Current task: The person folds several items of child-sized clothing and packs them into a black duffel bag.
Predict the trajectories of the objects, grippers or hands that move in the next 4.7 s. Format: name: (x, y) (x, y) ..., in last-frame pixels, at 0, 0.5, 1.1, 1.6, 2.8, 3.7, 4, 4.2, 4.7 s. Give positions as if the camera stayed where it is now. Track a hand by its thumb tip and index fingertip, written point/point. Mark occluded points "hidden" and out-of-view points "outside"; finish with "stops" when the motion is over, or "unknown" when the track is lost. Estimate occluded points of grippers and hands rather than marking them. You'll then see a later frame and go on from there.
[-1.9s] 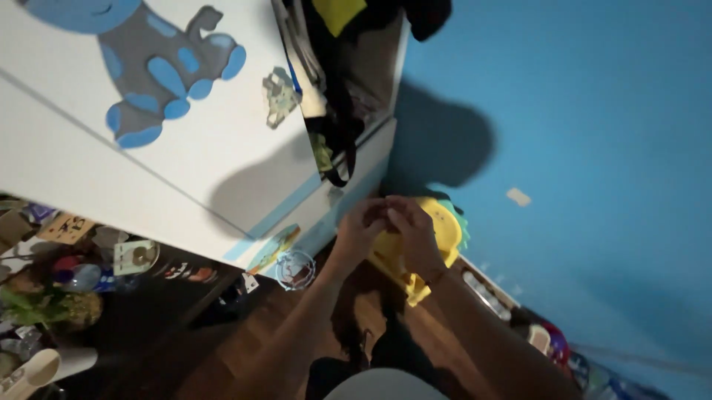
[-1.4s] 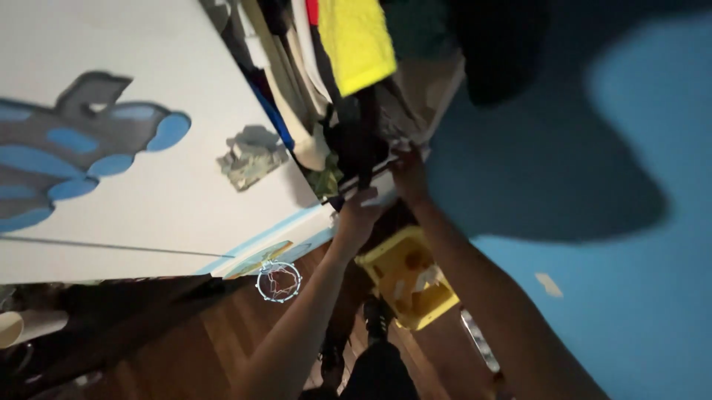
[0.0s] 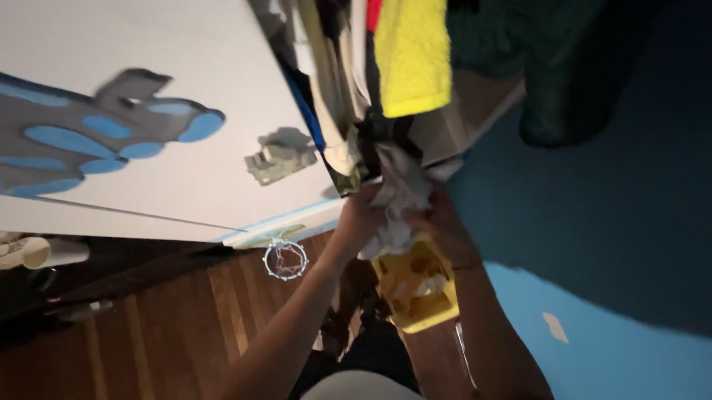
small black long-sleeved shirt: hidden hidden hidden hidden (434, 181) (339, 246) (228, 348) outside outside
left hand: (387, 212)/(391, 182) (378, 197)/(382, 167) (390, 169)/(387, 148) (380, 156)/(372, 128) (410, 160)/(425, 158) (316, 274)/(320, 230) (128, 370)/(145, 330) outside outside
right hand: (421, 204)/(420, 179) (384, 185)/(381, 181) (396, 164)/(397, 145) (397, 119)/(389, 103) (441, 197)/(426, 176) (390, 233)/(383, 212) (286, 288)/(269, 279) (227, 371)/(210, 357) outside

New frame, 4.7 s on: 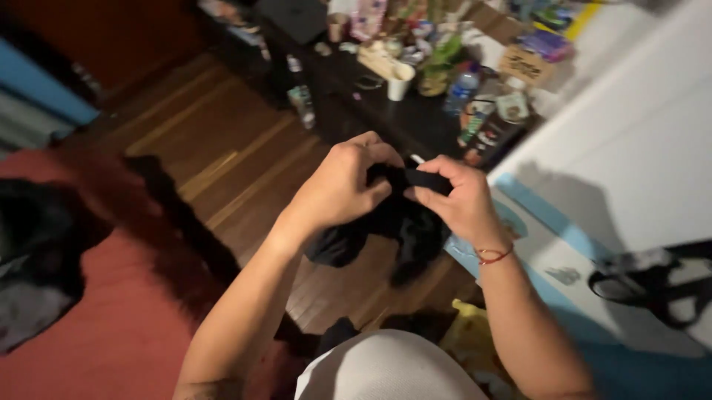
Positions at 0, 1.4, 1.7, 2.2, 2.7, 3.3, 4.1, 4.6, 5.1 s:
small black long-sleeved shirt: (389, 220) (93, 186) (25, 265) outside outside outside outside outside outside
left hand: (383, 185)/(396, 164) (40, 254)/outside outside outside outside outside outside outside outside
right hand: (413, 191)/(419, 172) (73, 89)/(85, 88) outside/(19, 176) outside outside outside outside outside outside

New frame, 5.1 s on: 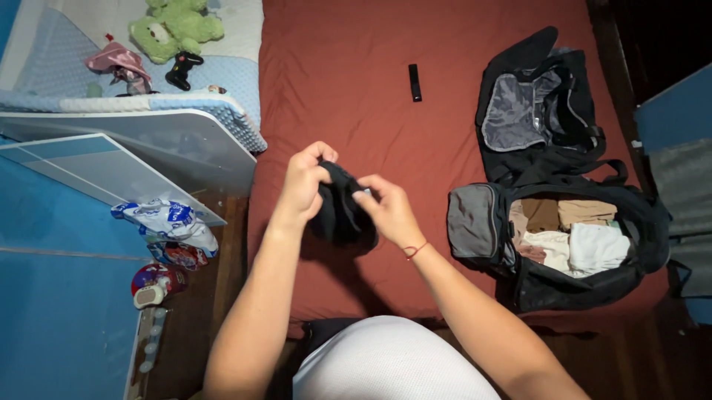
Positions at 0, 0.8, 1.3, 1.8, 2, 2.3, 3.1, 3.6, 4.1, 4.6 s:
small black long-sleeved shirt: (339, 208) (377, 218) (370, 235) (377, 241) (356, 246) (374, 247) (389, 202) (369, 210) (393, 222) (408, 192)
left hand: (332, 176)/(328, 163) (362, 211)/(364, 210) (353, 217)/(362, 216) (356, 203)/(367, 206) (358, 187)/(366, 201) (358, 262)/(352, 246) (374, 215)/(397, 169) (407, 262)/(433, 246) (386, 225)/(373, 198) (415, 225)/(407, 209)
right hand: (357, 194)/(355, 188) (405, 208)/(392, 209) (392, 207)/(383, 213) (394, 215)/(376, 216) (378, 244)/(368, 232) (408, 233)/(391, 229) (428, 198)/(428, 186) (377, 216)/(375, 207) (382, 203)/(372, 201) (386, 195)/(395, 147)

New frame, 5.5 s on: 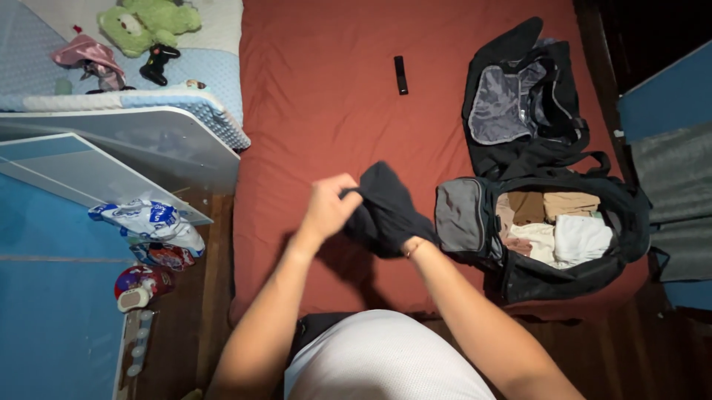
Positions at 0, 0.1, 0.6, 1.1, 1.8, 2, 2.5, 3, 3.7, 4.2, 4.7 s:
small black long-sleeved shirt: (384, 211) (381, 217) (332, 193) (345, 184) (337, 191) (342, 191) (379, 198) (359, 173) (395, 155) (396, 174) (354, 216)
left hand: (363, 198)/(361, 196) (350, 183)/(346, 187) (291, 158)/(282, 170) (352, 200)/(353, 164) (391, 216)/(392, 211) (390, 221)/(402, 192) (348, 186)/(348, 165) (402, 200)/(405, 181) (379, 203)/(386, 185) (362, 210)/(364, 209) (317, 179)/(325, 176)
right hand: (370, 198)/(368, 188) (381, 210)/(374, 196) (536, 165)/(548, 160) (360, 202)/(356, 182) (373, 217)/(366, 208) (364, 207)/(357, 203) (368, 182)/(366, 183) (375, 198)/(375, 184) (370, 158)/(375, 115) (360, 179)/(356, 158) (402, 197)/(398, 186)

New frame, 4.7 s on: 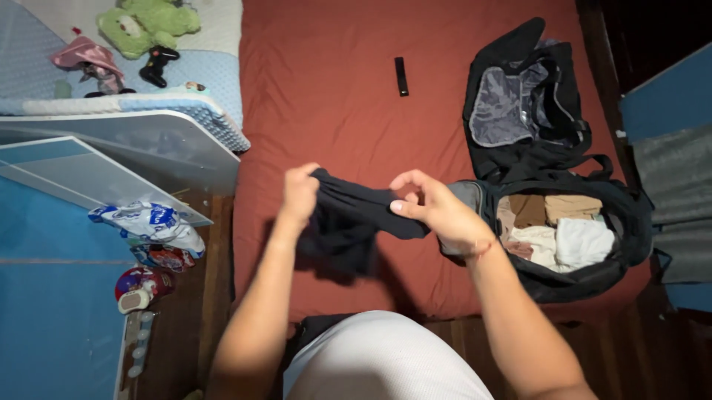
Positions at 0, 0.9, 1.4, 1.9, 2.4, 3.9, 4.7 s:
small black long-sleeved shirt: (350, 222) (370, 222) (373, 221) (365, 213) (351, 203) (379, 223) (364, 227)
left hand: (313, 184)/(322, 181) (353, 188)/(365, 185) (378, 225)/(378, 201) (372, 209)/(363, 191) (379, 212)/(368, 191) (362, 227)/(353, 193) (356, 206)/(368, 215)
right hand: (398, 204)/(394, 193) (403, 192)/(405, 181) (403, 194)/(410, 188) (384, 221)/(392, 206) (377, 230)/(371, 229) (362, 227)/(366, 212) (386, 223)/(376, 230)

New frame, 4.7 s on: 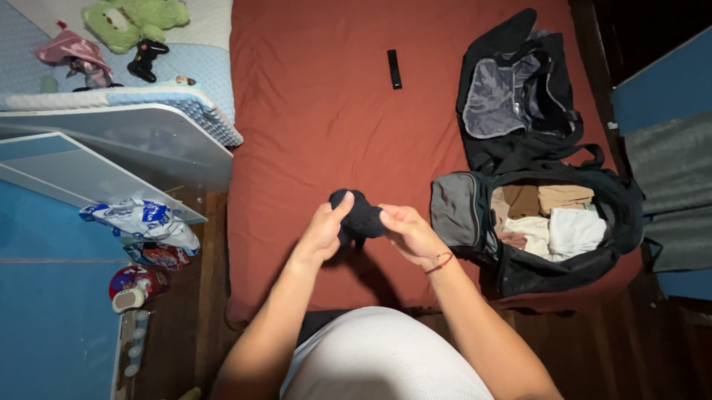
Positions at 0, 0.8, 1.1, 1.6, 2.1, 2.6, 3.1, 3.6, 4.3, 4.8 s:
small black long-sleeved shirt: (360, 218) (353, 206) (338, 186) (362, 201) (376, 188) (361, 171) (361, 202) (365, 207) (345, 200) (359, 196)
left hand: (351, 196)/(363, 206) (352, 213)/(356, 201) (321, 194)/(319, 179) (357, 221)/(359, 184) (318, 179)/(314, 148) (303, 203)/(304, 179) (300, 217)/(289, 216) (301, 184)/(296, 186) (312, 212)/(305, 208) (315, 229)/(316, 223)
right hand: (382, 213)/(372, 221) (380, 207)/(385, 201) (479, 149)/(486, 164) (378, 189)/(375, 165) (420, 152)/(430, 148) (385, 231)/(384, 219) (394, 233)/(396, 233) (427, 193)/(429, 189) (320, 142)/(323, 138) (392, 150)/(389, 150)

